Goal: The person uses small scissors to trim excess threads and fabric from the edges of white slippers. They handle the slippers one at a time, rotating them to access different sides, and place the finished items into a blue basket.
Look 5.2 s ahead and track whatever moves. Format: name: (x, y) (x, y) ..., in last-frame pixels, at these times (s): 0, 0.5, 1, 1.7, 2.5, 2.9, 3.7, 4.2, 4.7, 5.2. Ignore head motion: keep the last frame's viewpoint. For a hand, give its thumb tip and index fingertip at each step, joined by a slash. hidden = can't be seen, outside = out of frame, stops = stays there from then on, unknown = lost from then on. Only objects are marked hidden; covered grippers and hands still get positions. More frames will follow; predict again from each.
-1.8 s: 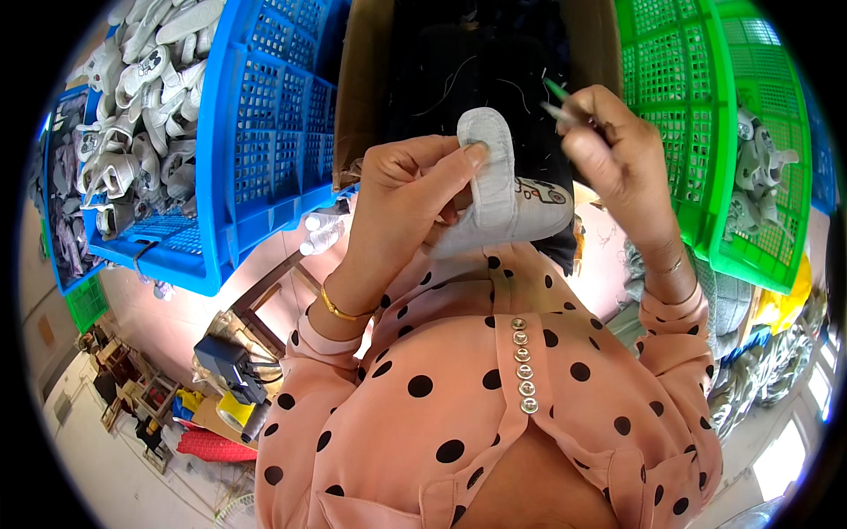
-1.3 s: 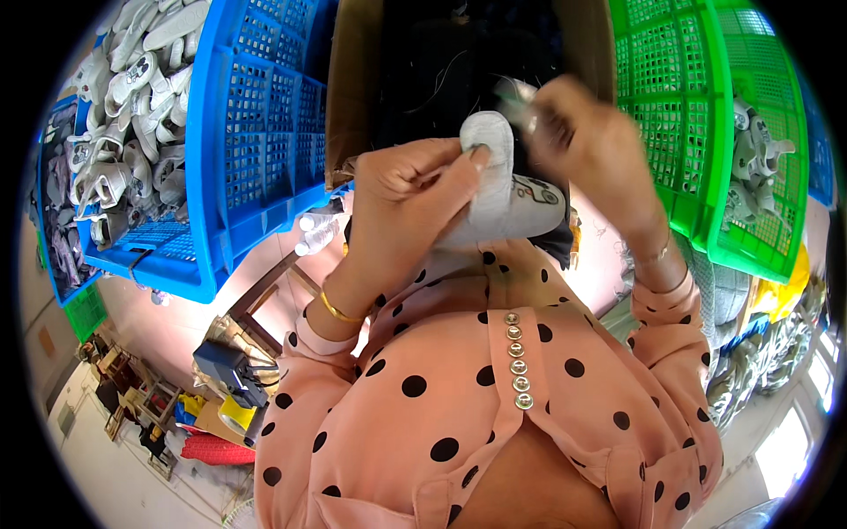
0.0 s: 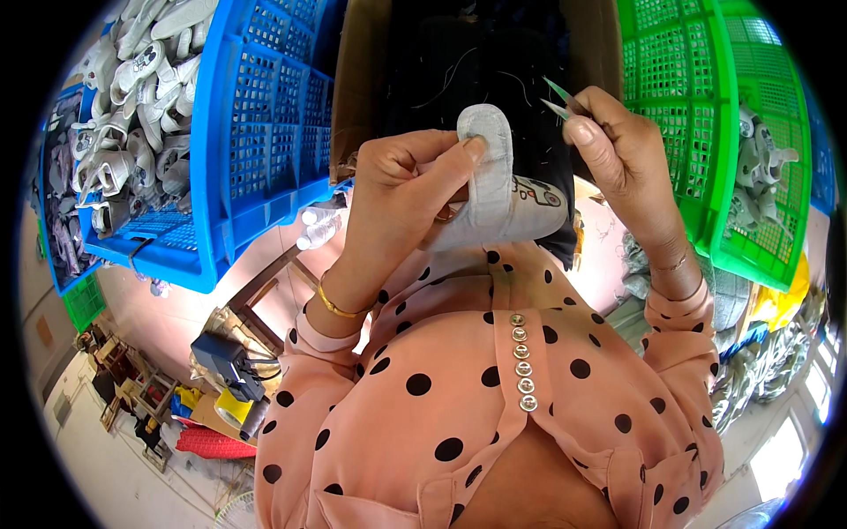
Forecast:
small white shoe with strap and cartoon print: (498, 205) (501, 225) (509, 212) (497, 190) (497, 189) (498, 202) (500, 190) (503, 199) (505, 206) (522, 197)
small metal thread snips: (566, 107) (534, 156) (544, 154) (537, 160) (536, 152) (529, 149) (537, 154) (532, 155) (531, 159) (566, 110)
left hand: (478, 143)/(486, 173) (497, 159)/(496, 186) (487, 188)/(497, 187) (466, 131)/(480, 139) (467, 128)/(489, 136) (461, 127)/(488, 138) (469, 124)/(487, 138) (473, 127)/(493, 142) (473, 127)/(493, 142) (511, 145)/(508, 132)
right hand: (537, 147)/(570, 135) (511, 171)/(528, 157) (508, 172)/(502, 175) (517, 179)/(564, 159) (515, 175)/(562, 163) (517, 169)/(537, 168) (524, 178)/(576, 171) (522, 177)/(571, 170) (523, 175)/(573, 175) (535, 129)/(525, 143)

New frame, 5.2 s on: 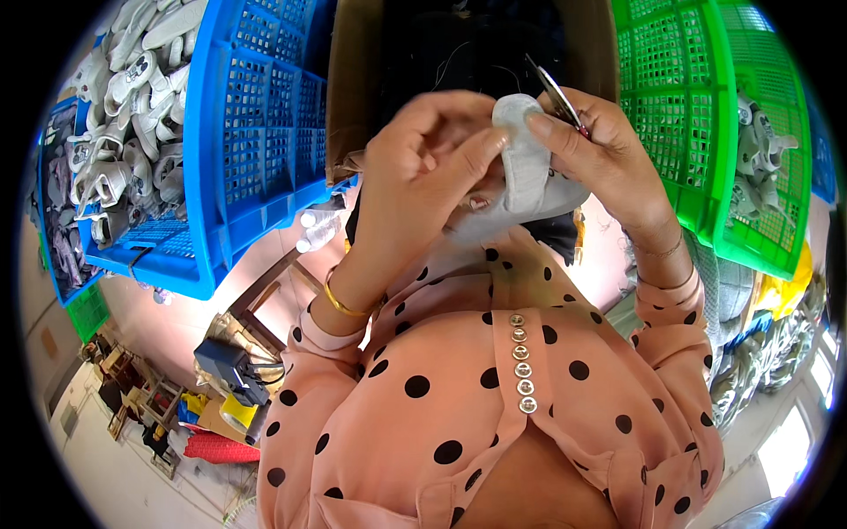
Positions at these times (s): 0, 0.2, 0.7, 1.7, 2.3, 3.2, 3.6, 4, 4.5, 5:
small white shoe with strap and cartoon print: (519, 192) (522, 160) (499, 183) (508, 208) (503, 206) (477, 203) (474, 202) (473, 204) (480, 203) (474, 157)
small metal thread snips: (561, 101) (556, 97) (551, 125) (542, 168) (546, 168) (518, 188) (516, 188) (514, 185) (602, 154) (580, 145)
left hand: (505, 139)/(501, 125) (507, 161)/(508, 134) (461, 162)/(447, 120) (494, 165)/(493, 161) (503, 180)/(495, 139) (476, 156)/(481, 152) (472, 154)/(479, 151) (474, 157)/(482, 155) (468, 158)/(471, 150) (497, 210)/(499, 184)
right hand: (529, 121)/(521, 137) (531, 118)/(516, 138) (531, 143)/(542, 178) (533, 180)/(565, 176) (535, 181)/(575, 182) (502, 196)/(539, 205) (501, 196)/(537, 201) (496, 194)/(534, 194) (608, 134)/(573, 150) (485, 215)/(507, 175)

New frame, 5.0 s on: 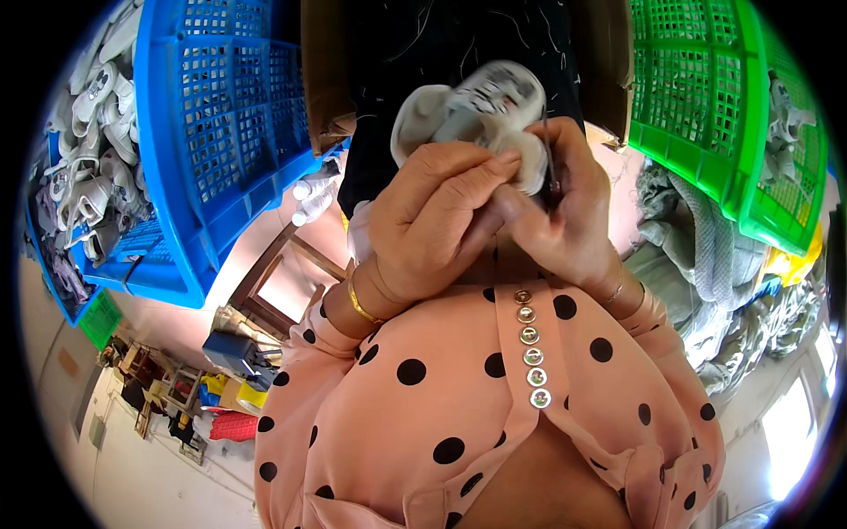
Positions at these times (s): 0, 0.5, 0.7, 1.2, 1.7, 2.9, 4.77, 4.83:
small white shoe with strap and cartoon print: (474, 122) (492, 171) (496, 159) (494, 154) (489, 148) (501, 113) (503, 214) (502, 220)
small metal thread snips: (600, 103) (574, 92) (573, 91) (528, 92) (535, 73) (583, 140) (550, 172) (545, 180)
left hand: (505, 183)/(507, 156) (500, 136)/(494, 118) (500, 107)/(498, 95) (478, 95)/(480, 89) (443, 75)/(445, 68) (463, 142)/(453, 123) (484, 178)/(492, 173) (479, 177)/(490, 172)
right hand: (491, 190)/(515, 140) (544, 115)/(526, 106) (544, 108)/(567, 88) (524, 110)/(574, 100) (523, 92)/(567, 82) (542, 135)/(564, 127) (531, 194)/(568, 172) (526, 202)/(568, 185)

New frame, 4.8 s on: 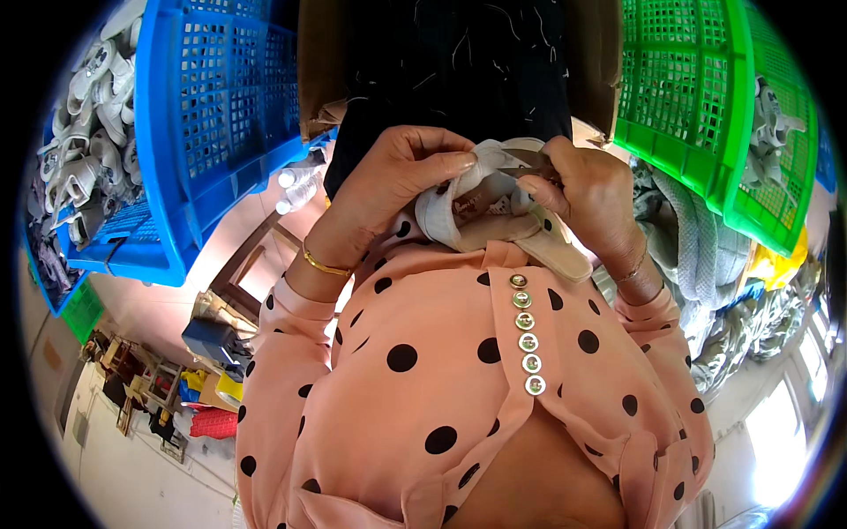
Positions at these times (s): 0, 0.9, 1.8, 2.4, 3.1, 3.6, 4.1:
small white shoe with strap and cartoon print: (490, 201) (482, 206) (488, 196) (486, 195) (470, 208) stops
small metal thread snips: (533, 164) (518, 160) (570, 87) (545, 115) (508, 153) (505, 151) (498, 152)
left hand: (469, 157)/(479, 155) (466, 166)/(477, 160) (465, 161)/(474, 160) (468, 144)/(474, 143) (452, 150)/(462, 142) (454, 152)/(464, 144) (463, 162)/(475, 156)
right hand: (514, 184)/(556, 170) (506, 177)/(549, 165) (543, 88)/(555, 76) (520, 121)/(540, 107) (488, 171)/(535, 162) (486, 169)/(531, 160) (493, 168)/(507, 161)

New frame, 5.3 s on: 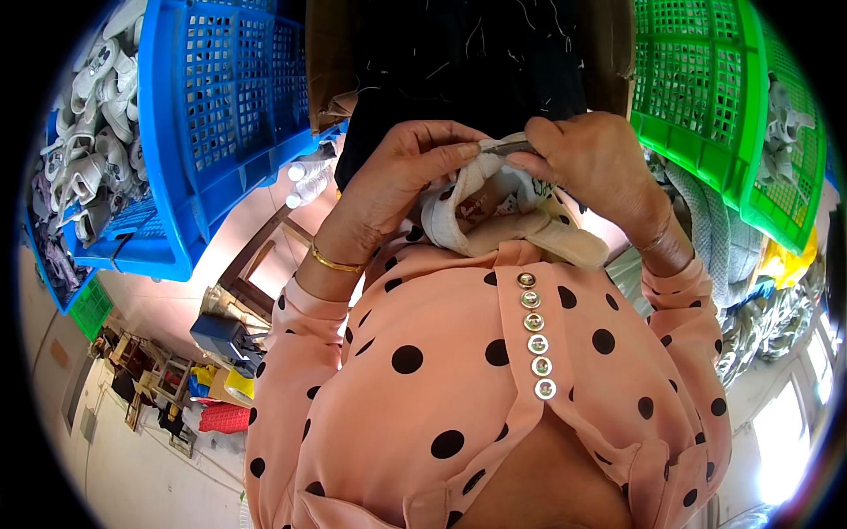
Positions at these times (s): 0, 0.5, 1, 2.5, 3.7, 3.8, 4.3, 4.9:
small white shoe with strap and cartoon print: (490, 201) (486, 206) (493, 191) (498, 131) stops
small metal thread snips: (511, 144) (502, 148) (558, 57) (531, 117) (517, 113) stops
left hand: (474, 148)/(487, 142) (475, 149)/(483, 144) (475, 144)/(483, 140) (480, 112)/(484, 103) stops
right hand: (509, 166)/(555, 149) (500, 171)/(507, 142) (557, 74)/(568, 65) (530, 133)/(576, 130) (527, 123)/(551, 128) (531, 128)/(548, 129) stops

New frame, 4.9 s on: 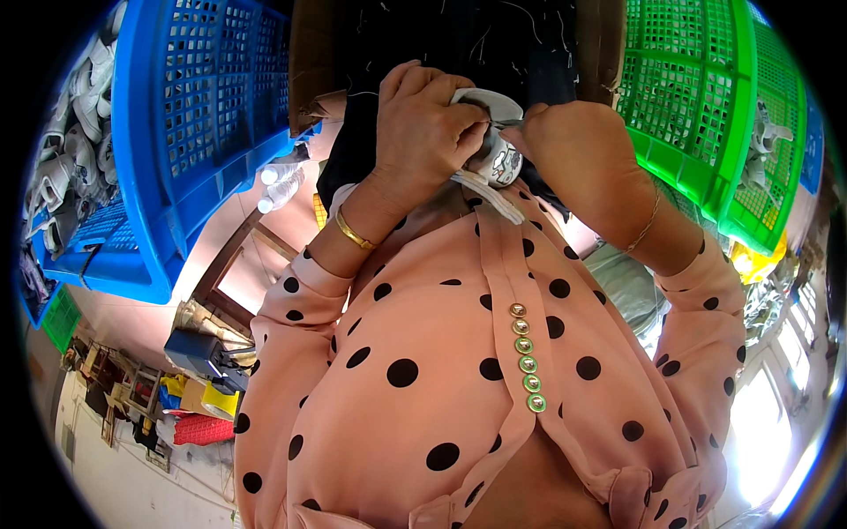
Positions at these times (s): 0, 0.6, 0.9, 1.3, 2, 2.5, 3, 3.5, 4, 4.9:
small white shoe with strap and cartoon print: (492, 142) (491, 143) (491, 144) (491, 145) (488, 146) (489, 146) (488, 149) (492, 145) (490, 147) (483, 115)
small metal thread snips: (510, 124) (509, 126) (508, 125) (510, 129) (504, 129) (501, 125) (508, 132) (512, 127) (518, 132) (568, 86)
left hand: (477, 123)/(477, 119) (477, 127)/(477, 121) (476, 127)/(478, 121) (476, 127)/(476, 123) (472, 130)/(474, 125) (473, 131)/(473, 125) (470, 135)/(473, 123) (480, 126)/(478, 117) (474, 135)/(473, 135) (454, 170)/(431, 166)
right hand: (527, 145)/(536, 142) (528, 168)/(532, 144) (516, 140)/(541, 148) (523, 154)/(528, 141) (519, 155)/(534, 154) (522, 161)/(528, 149) (502, 151)/(548, 155) (520, 151)/(537, 150) (517, 143)/(557, 151) (528, 92)/(532, 93)

